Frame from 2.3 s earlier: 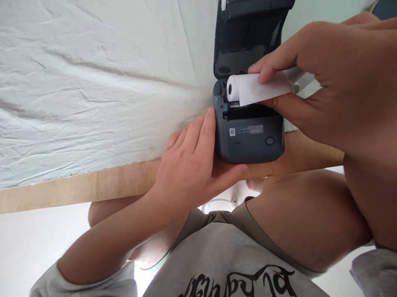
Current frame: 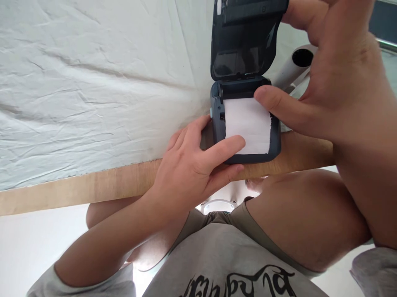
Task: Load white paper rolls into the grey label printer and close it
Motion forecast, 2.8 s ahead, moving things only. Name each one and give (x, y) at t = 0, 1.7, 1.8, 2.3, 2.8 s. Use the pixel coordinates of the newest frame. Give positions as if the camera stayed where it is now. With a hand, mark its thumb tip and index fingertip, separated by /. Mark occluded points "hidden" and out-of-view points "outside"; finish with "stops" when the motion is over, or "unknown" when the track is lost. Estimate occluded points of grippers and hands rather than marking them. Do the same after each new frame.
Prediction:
white paper roll with narrow core: (247, 120) (253, 134) stops
left hand: (234, 162)/(240, 141) (231, 160)/(232, 116) (231, 161)/(233, 115) (238, 164)/(224, 110) (246, 165)/(213, 106)

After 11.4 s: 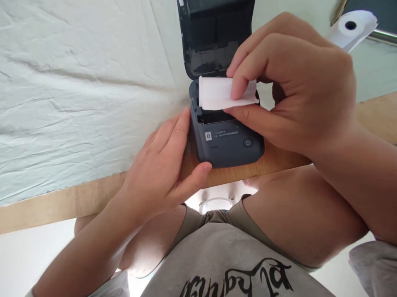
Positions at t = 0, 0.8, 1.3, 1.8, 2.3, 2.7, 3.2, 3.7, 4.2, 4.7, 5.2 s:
white paper roll with wide black core: (227, 92) (222, 88) (222, 95) (224, 118) (228, 134) (231, 136) (231, 136) (231, 136) (231, 136) (229, 119) hidden
left hand: (208, 162)/(202, 108) (210, 165)/(190, 105) (210, 165)/(195, 102) (208, 173)/(223, 137) (213, 179)/(224, 150) (216, 174)/(211, 114) (212, 166)/(206, 112) (218, 166)/(192, 108) (220, 165)/(191, 107) (221, 166)/(196, 110) (221, 170)/(197, 112)
right hand: (239, 90)/(231, 95) (235, 71)/(228, 84) (232, 79)/(226, 88) (239, 107)/(230, 117) unknown

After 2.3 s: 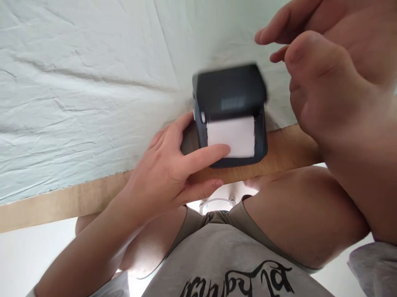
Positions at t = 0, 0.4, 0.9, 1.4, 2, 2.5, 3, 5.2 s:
white paper roll with narrow core: (356, 42) (356, 42) (356, 42) (356, 42) (356, 42) (356, 42) hidden (233, 100)
white paper roll with wide black core: (231, 134) (234, 136) (234, 136) (234, 136) (234, 136) (233, 119) hidden hidden
left hand: (216, 179)/(227, 150) (218, 174)/(215, 114) (214, 165)/(210, 112) (221, 166)/(195, 108) (222, 165)/(194, 108) (223, 166)/(199, 110) (224, 170)/(200, 112) (225, 174)/(197, 113)

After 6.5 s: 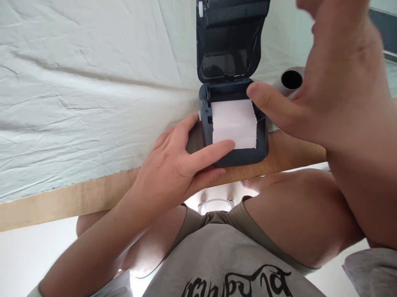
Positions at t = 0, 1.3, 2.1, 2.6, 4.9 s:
white paper roll with narrow core: (234, 120) (236, 132) stops
left hand: (216, 163)/(229, 143) (227, 169)/(202, 111) (230, 167)/(206, 113) (233, 164)/(204, 112) (229, 167)/(204, 113)
right hand: (253, 85)/outside (266, 104)/(259, 78) (258, 104)/(247, 42) (254, 97)/(245, 62) (284, 92)/(261, 61)

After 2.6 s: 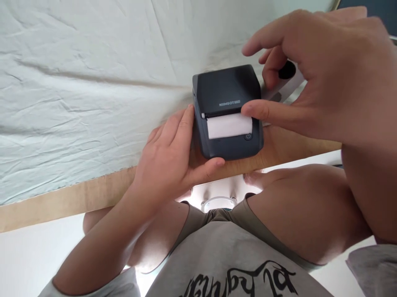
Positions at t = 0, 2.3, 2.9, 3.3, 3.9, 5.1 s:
white paper roll with wide black core: (283, 79) (283, 79) (273, 68) (262, 58) (228, 79) (231, 114)
left hand: (228, 158)/(199, 108) (225, 161)/(199, 108) (225, 159)/(200, 108) (224, 161)/(201, 108) (224, 163)/(199, 109) (217, 160)/(226, 136)
right hand: (243, 86)/(236, 54) (276, 81)/(253, 51) (262, 84)/(256, 46) (252, 74)/(227, 48) (232, 79)/(221, 79) (277, 23)/outside

